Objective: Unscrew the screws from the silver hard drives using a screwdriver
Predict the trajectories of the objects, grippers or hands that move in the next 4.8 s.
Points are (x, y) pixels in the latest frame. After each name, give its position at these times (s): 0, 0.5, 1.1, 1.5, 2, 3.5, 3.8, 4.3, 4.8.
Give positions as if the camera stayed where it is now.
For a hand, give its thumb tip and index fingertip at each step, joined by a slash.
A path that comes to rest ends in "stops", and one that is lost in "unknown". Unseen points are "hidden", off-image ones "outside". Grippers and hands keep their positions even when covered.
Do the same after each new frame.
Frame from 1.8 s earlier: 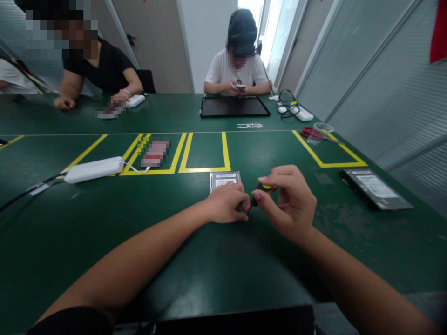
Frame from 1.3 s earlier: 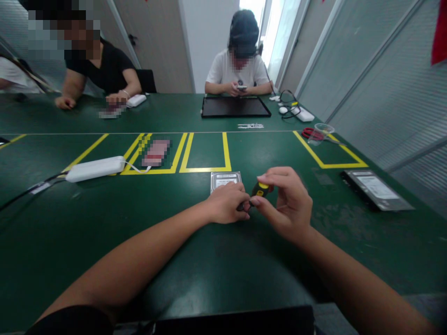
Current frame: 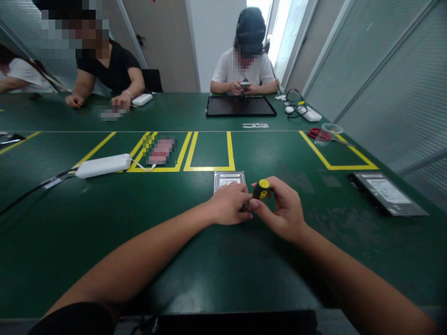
black and yellow screwdriver: (260, 192) (264, 192) (269, 192) (270, 192) (270, 190) (264, 190) (265, 189) (266, 181) (265, 183)
silver hard drive with white label: (230, 183) (230, 184) (230, 193) stops
left hand: (251, 215)/(249, 208) (253, 217)/(252, 204) (245, 259)/(241, 254) (251, 267)/(247, 259) (259, 268)/(254, 258) (258, 260)/(249, 256) stops
right hand: (253, 203)/(256, 193) (258, 200)/(258, 193) (260, 202)/(258, 192) (257, 202)/(255, 194) (260, 200)/(255, 195) (257, 195)/(259, 189) (258, 194)/(260, 190) (261, 191)/(261, 188) (245, 188)/(245, 175)

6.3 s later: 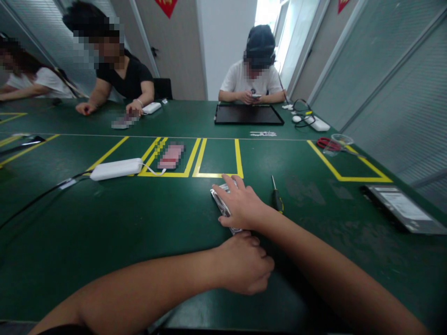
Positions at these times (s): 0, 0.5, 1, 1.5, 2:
right hand: (223, 220)/(213, 187) (222, 217)/(222, 178) (222, 219)/(226, 182) (225, 216)/(227, 182) (224, 211)/(225, 174)

